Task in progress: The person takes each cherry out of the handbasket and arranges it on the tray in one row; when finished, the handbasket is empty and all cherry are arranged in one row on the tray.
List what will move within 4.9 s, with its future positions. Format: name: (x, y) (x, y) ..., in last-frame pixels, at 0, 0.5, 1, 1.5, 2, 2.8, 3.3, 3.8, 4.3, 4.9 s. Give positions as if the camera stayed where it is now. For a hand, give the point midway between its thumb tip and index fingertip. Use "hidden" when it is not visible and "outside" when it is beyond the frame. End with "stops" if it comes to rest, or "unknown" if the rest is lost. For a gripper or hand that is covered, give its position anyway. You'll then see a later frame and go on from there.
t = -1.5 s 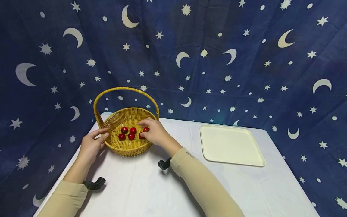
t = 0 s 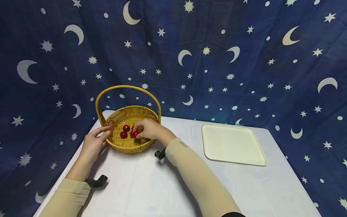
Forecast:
red cherry: (136, 135) (154, 128) (200, 129) (208, 131) stops
red cherry: (132, 135) (132, 135) (132, 135) (132, 135) (132, 135) (132, 135) (132, 135) (132, 135) (133, 136) (144, 131)
right hand: (136, 137) (154, 128) (201, 129) (209, 130) (209, 131) (175, 130) (137, 132) (132, 133) (131, 138) (143, 133)

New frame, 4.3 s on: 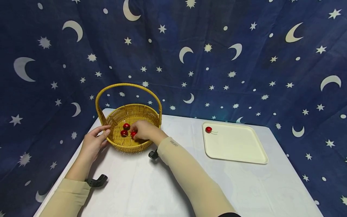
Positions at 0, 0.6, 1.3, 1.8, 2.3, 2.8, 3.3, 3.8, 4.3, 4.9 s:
red cherry: (133, 134) (145, 130) (208, 131) (217, 129) stops
right hand: (131, 137) (143, 132) (208, 132) (217, 128) (218, 129) (218, 130) (212, 126) (162, 132) (135, 126) (134, 134)

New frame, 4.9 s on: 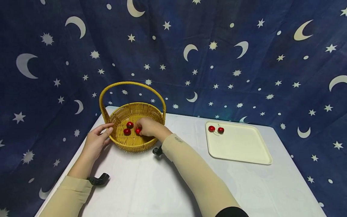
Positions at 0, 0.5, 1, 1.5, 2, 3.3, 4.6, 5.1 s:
red cherry: (138, 131) (135, 129) (173, 135) (223, 134) (230, 133) stops
right hand: (137, 132) (134, 131) (173, 137) (223, 135) (230, 133) (231, 129) (141, 123) (144, 124)

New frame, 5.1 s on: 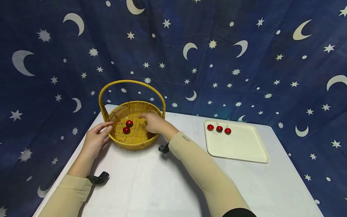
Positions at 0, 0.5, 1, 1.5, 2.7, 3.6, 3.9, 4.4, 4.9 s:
red cherry: (148, 128) (144, 131) (140, 129) (150, 131) (235, 132) stops
right hand: (143, 123) (145, 131) (139, 132) (149, 134) (235, 133) (238, 128) (224, 125) (168, 134) (132, 126)

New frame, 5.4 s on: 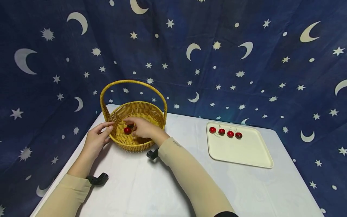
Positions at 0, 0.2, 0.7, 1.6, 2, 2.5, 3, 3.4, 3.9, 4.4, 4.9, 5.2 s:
red cherry: (127, 131) (127, 131) (129, 135) (141, 132) (177, 141) (228, 140) (249, 137) stops
right hand: (127, 128) (127, 131) (127, 138) (139, 135) (176, 143) (228, 142) (249, 137) (248, 137) (248, 136) (244, 128) (197, 136) (166, 135)

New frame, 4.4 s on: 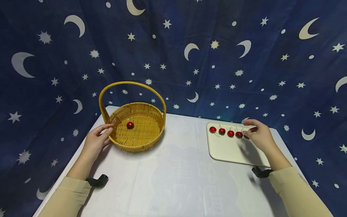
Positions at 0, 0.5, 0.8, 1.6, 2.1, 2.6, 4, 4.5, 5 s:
red cherry: (130, 125) (130, 125) (130, 125) (130, 125) (129, 130) (130, 136) (199, 146) (245, 139) (256, 137)
right hand: (244, 127) (196, 136) (165, 136) (131, 122) (128, 130) (127, 137) (200, 148) (245, 141) (257, 137)

